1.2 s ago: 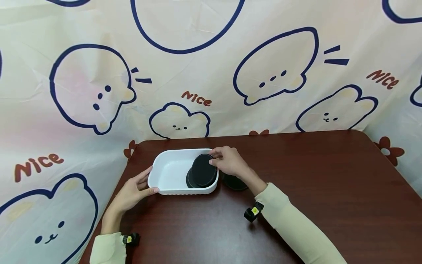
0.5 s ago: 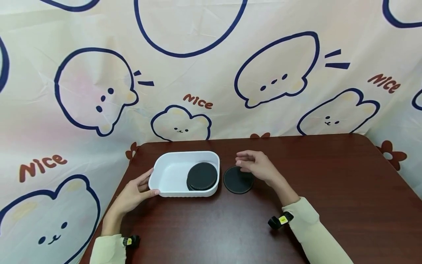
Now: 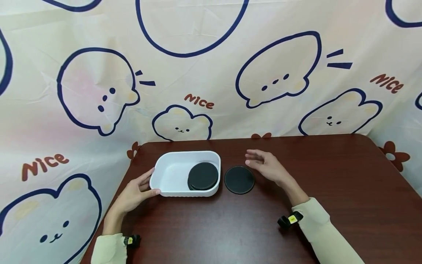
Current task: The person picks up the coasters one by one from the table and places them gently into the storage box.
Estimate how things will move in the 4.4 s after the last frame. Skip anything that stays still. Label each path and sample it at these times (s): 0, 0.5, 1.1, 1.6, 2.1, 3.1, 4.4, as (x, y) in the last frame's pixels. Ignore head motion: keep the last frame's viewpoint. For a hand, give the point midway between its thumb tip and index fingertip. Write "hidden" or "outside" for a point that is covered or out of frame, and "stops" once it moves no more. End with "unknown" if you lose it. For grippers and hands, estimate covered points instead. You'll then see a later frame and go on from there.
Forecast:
round black coaster: (204, 175) (204, 175) (204, 175) (204, 175) (204, 175) (204, 175) (213, 171)
round black coaster: (239, 180) (239, 180) (239, 180) (239, 181) (241, 182) (252, 168) (255, 158)
white plastic storage box: (186, 174) (186, 174) (186, 174) (186, 174) (186, 174) (186, 174) (195, 170)
right hand: (242, 157) (245, 158) (239, 168) (238, 175) (240, 176) (257, 163) (262, 154)

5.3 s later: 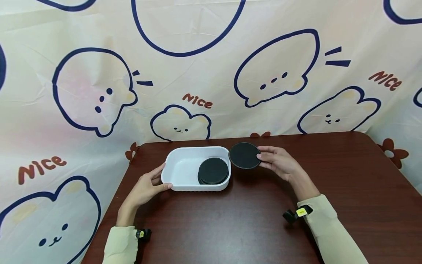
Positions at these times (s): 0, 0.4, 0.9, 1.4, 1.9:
round black coaster: (245, 155) (234, 156) (222, 158) (214, 162) (214, 165)
right hand: (253, 151) (242, 152) (230, 153) (222, 155) (220, 157)

